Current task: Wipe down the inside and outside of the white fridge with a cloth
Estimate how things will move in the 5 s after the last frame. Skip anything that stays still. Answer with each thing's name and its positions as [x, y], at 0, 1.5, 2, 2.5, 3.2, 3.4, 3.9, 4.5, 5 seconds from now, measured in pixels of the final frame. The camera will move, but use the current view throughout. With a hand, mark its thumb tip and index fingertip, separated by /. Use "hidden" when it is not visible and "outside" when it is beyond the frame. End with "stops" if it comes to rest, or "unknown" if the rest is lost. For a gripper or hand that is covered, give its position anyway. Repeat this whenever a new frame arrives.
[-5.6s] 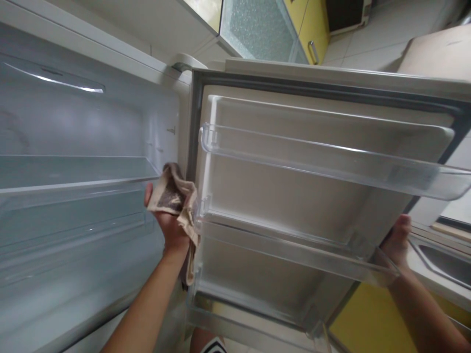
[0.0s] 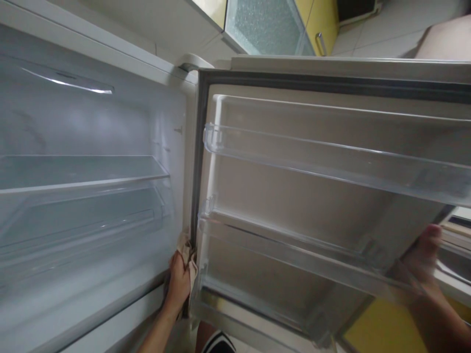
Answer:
brown patterned cloth: [188, 257] [194, 211] [196, 183] [184, 259] [212, 314] [212, 309] [223, 297] [219, 294] [189, 307]
white fridge door with clear shelves: [302, 216] [303, 221] [303, 218] [303, 214] [290, 210] [290, 209] [291, 213] [292, 210] [295, 212]
left hand: [194, 253]/[192, 245] [195, 165]/[202, 168] [203, 161]/[199, 149] [196, 261]/[198, 262] [255, 308]/[251, 310] [246, 301]/[241, 306] [227, 291]/[221, 298] [220, 288]/[215, 296] [198, 273]/[194, 277]

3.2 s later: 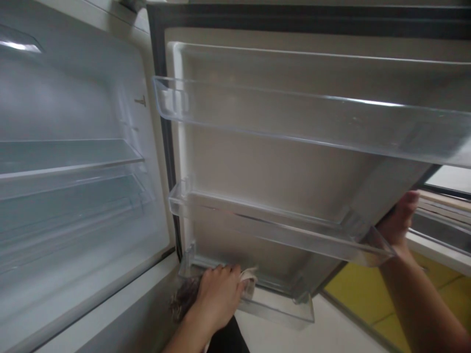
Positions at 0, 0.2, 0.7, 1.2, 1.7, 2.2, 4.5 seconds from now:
brown patterned cloth: [202, 287] [202, 283] [213, 271] [209, 269] [180, 284] [251, 268] [265, 289]
left hand: [243, 278]/[240, 279] [235, 273]/[230, 277] [216, 266]/[211, 272] [210, 264]/[206, 271] [186, 254]/[183, 257] [245, 264]/[255, 265] [289, 325]/[271, 301]
right hand: [415, 190]/[371, 181] [417, 189]/[372, 181] [418, 191]/[374, 181] [420, 192]/[374, 179] [421, 192]/[372, 180] [425, 191]/[373, 177] unknown

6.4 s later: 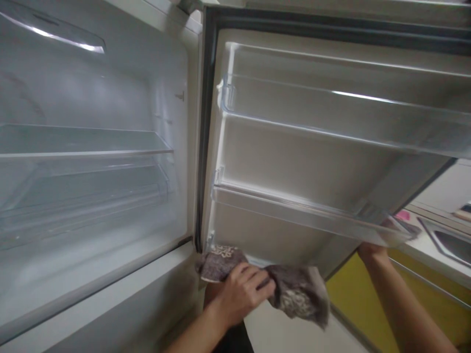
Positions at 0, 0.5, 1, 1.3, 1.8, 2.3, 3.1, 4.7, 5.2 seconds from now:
brown patterned cloth: [274, 281] [277, 290] [260, 277] [218, 264] [279, 290] [274, 301] hidden [223, 283] [249, 298]
white fridge door with clear shelves: hidden hidden [301, 175] [299, 175] [293, 171] [290, 177] [279, 176] [296, 176] [287, 174]
left hand: [265, 292]/[272, 283] [265, 296]/[269, 283] [267, 288]/[280, 279] [211, 270]/[223, 266] [305, 297]/[311, 291] [262, 299]/[253, 286] unknown

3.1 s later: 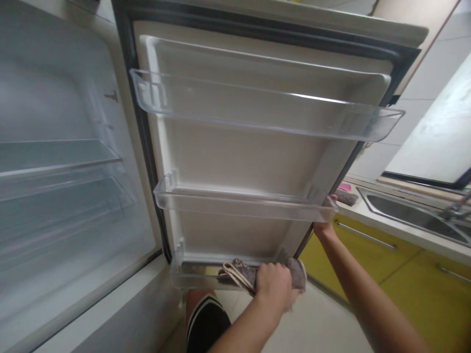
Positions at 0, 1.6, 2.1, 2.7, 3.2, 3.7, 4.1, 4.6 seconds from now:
brown patterned cloth: hidden [199, 290] [225, 297] [190, 269] [235, 275] [303, 247] [258, 244] [226, 220]
white fridge door with clear shelves: [244, 172] [260, 169] [251, 169] [253, 170] [248, 166] [241, 169] [237, 172] [240, 175]
right hand: [332, 193]/[315, 198] [334, 192]/[318, 198] [317, 223]/[336, 214] [247, 280]/[254, 284] [328, 231]/[333, 220] unknown

